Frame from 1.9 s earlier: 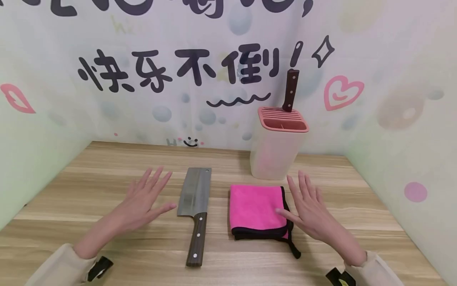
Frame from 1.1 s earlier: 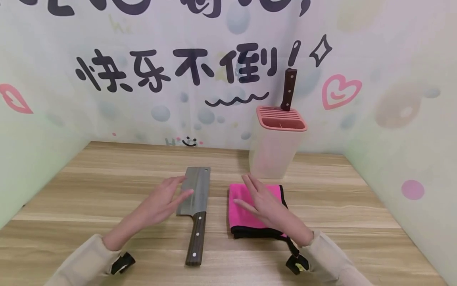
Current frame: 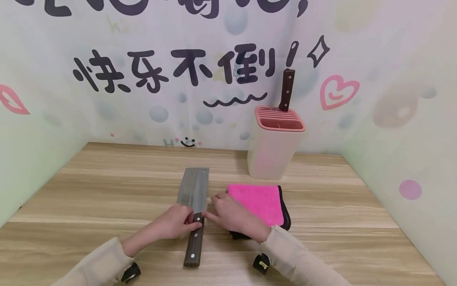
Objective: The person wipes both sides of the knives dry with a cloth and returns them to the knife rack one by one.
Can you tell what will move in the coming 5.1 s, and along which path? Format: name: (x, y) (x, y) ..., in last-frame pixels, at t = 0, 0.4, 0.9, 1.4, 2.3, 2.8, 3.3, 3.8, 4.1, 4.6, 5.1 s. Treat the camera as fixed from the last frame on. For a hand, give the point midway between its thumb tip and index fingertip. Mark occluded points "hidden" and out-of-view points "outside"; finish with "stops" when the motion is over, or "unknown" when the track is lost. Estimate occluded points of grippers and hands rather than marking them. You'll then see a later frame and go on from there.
steel cleaver with dark wooden handle: (194, 207) (194, 207) (194, 206) (193, 205) (190, 201) (196, 193) (203, 186) (212, 184) (217, 183) (219, 186) (218, 189)
left hand: (196, 225) (196, 228) (198, 229) (195, 228) (197, 222) (203, 215) (209, 212) (218, 208) (225, 208) stops
right hand: (207, 208) (203, 215) (200, 218) (200, 219) (194, 214) (202, 205) (209, 194) (218, 192) (224, 192) stops

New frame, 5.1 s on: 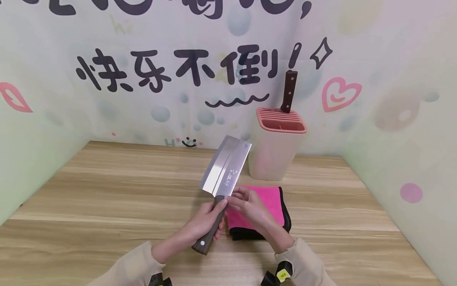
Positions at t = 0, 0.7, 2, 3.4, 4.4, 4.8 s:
pink cloth with black trim: (258, 211) (258, 211) (257, 202) (253, 181) (241, 194) (244, 188)
left hand: (227, 208) (220, 208) (218, 207) (219, 211) (219, 216) (219, 215)
right hand: (224, 195) (237, 207) (258, 205) (252, 176) (222, 192) (225, 189)

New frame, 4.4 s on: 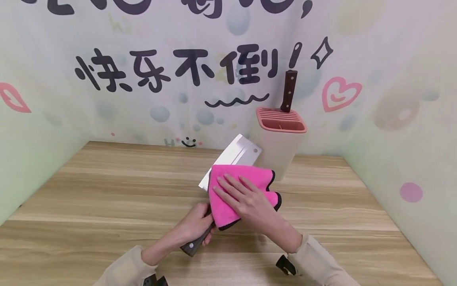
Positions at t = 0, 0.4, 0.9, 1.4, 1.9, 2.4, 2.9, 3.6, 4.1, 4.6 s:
pink cloth with black trim: (241, 194) (244, 188) (259, 174) (269, 168) (270, 169) (263, 175) (251, 185) (247, 191) (253, 183) (268, 172)
right hand: (221, 192) (225, 189) (240, 174) (252, 166) (251, 167) (243, 175) (230, 187) (229, 197) (235, 187) (250, 173)

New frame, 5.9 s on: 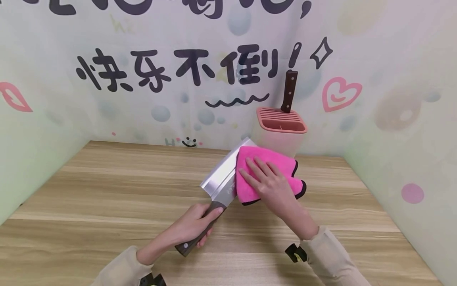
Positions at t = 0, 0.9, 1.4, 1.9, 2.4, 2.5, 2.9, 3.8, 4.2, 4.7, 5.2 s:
pink cloth with black trim: (267, 175) (247, 190) (248, 188) (260, 178) (270, 171) (272, 170) (273, 168) (265, 173) (259, 178) (249, 187) (245, 189)
left hand: (221, 216) (221, 220) (220, 220) (219, 223) (217, 224) (217, 225) (218, 225) stops
right hand: (247, 175) (228, 194) (229, 193) (241, 181) (250, 171) (252, 170) (255, 166) (245, 172) (237, 181) (229, 190) (223, 193)

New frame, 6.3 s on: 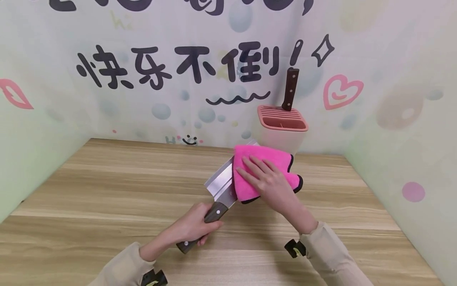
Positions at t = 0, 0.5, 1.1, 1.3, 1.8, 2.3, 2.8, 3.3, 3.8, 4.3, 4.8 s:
pink cloth with black trim: (264, 172) (273, 168) (274, 168) (271, 169) (261, 176) (251, 184) (243, 188) (247, 185) (259, 177) (268, 171) (273, 168)
right hand: (245, 174) (254, 167) (255, 166) (250, 168) (240, 178) (230, 187) (223, 193) (227, 190) (239, 179) (248, 169) (255, 166)

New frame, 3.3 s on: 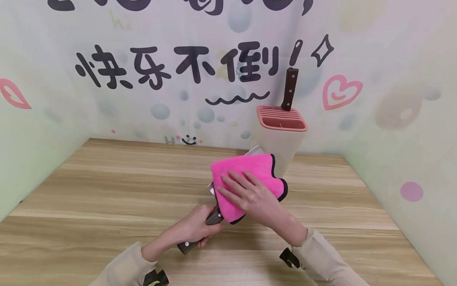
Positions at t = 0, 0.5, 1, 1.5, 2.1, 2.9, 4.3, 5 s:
pink cloth with black trim: (246, 185) (258, 177) (267, 171) (272, 168) (270, 169) (254, 181) (258, 178) (270, 169)
right hand: (226, 190) (238, 179) (247, 170) (254, 166) (250, 168) (234, 183) (238, 180) (251, 167)

